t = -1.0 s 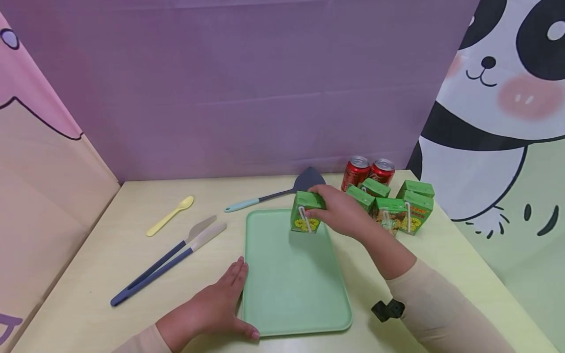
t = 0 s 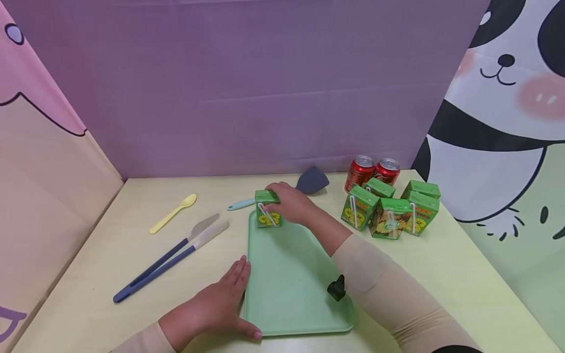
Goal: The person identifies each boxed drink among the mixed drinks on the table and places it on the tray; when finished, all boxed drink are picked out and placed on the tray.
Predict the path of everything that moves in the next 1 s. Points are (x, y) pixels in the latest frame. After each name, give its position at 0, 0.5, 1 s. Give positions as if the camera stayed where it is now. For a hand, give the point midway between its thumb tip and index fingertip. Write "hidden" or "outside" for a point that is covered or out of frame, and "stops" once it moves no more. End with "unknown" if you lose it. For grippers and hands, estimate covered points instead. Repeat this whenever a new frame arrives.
right hand: (276, 199) (288, 188) (340, 178)

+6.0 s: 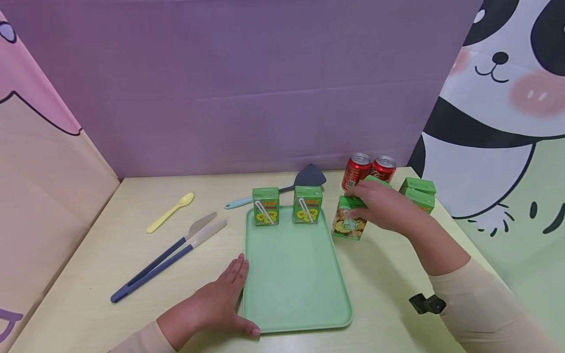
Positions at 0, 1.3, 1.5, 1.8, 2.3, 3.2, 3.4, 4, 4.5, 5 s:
green drink box with brown picture: (350, 219) (271, 234) stops
green juice box with yellow flowers: (378, 180) (378, 180) (378, 180) (378, 180) (378, 180) (378, 180) (370, 199) (368, 197) (362, 197) (348, 204)
right hand: (356, 206) (275, 220) (273, 221) (273, 221) (297, 196) (376, 176) (377, 181) (376, 184) (370, 183) (354, 191)

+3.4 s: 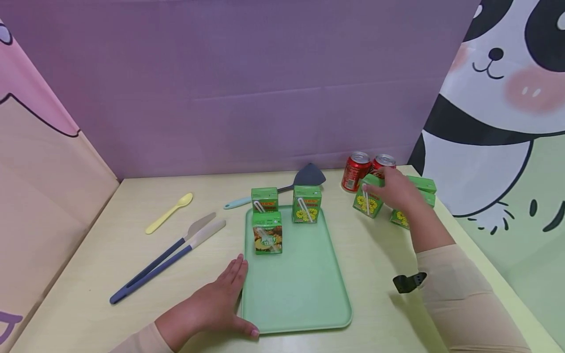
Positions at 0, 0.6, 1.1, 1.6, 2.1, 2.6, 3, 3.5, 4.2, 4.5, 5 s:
green juice box with yellow flowers: (368, 197) (366, 196) (361, 195) (346, 204) (320, 226) (310, 233) stops
green juice box with yellow flowers: (402, 216) (402, 216) (402, 216) (402, 216) (402, 216) (402, 216) (402, 216) (402, 216) (402, 216) (415, 217) (412, 216)
right hand: (376, 180) (376, 183) (369, 182) (353, 190) (327, 213) (317, 221) (317, 221) (348, 195) (423, 194) (426, 199) (426, 201)

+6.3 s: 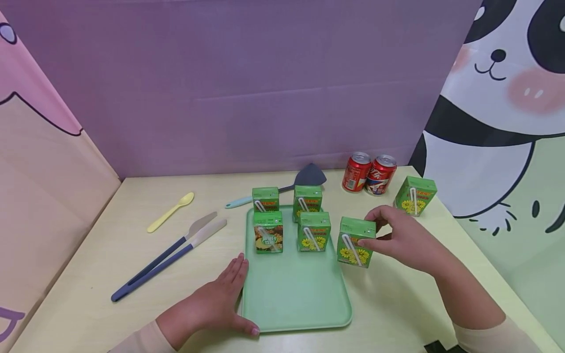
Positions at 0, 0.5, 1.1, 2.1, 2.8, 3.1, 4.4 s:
green juice box with yellow flowers: (356, 242) (323, 260) (290, 268) (271, 272) stops
right hand: (369, 231) (337, 249) (306, 256) (288, 261) (323, 216) (363, 185) (427, 180)

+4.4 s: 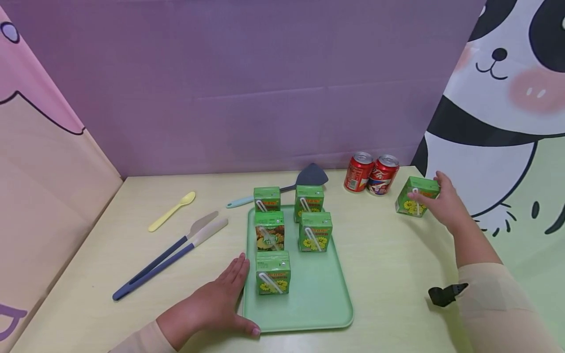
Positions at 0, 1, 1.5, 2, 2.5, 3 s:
green juice box with yellow flowers: (416, 197) (412, 202) (397, 204) (377, 221) (345, 254) (324, 268)
right hand: (429, 181) (421, 191) (404, 192) (382, 209) (351, 244) (331, 258)

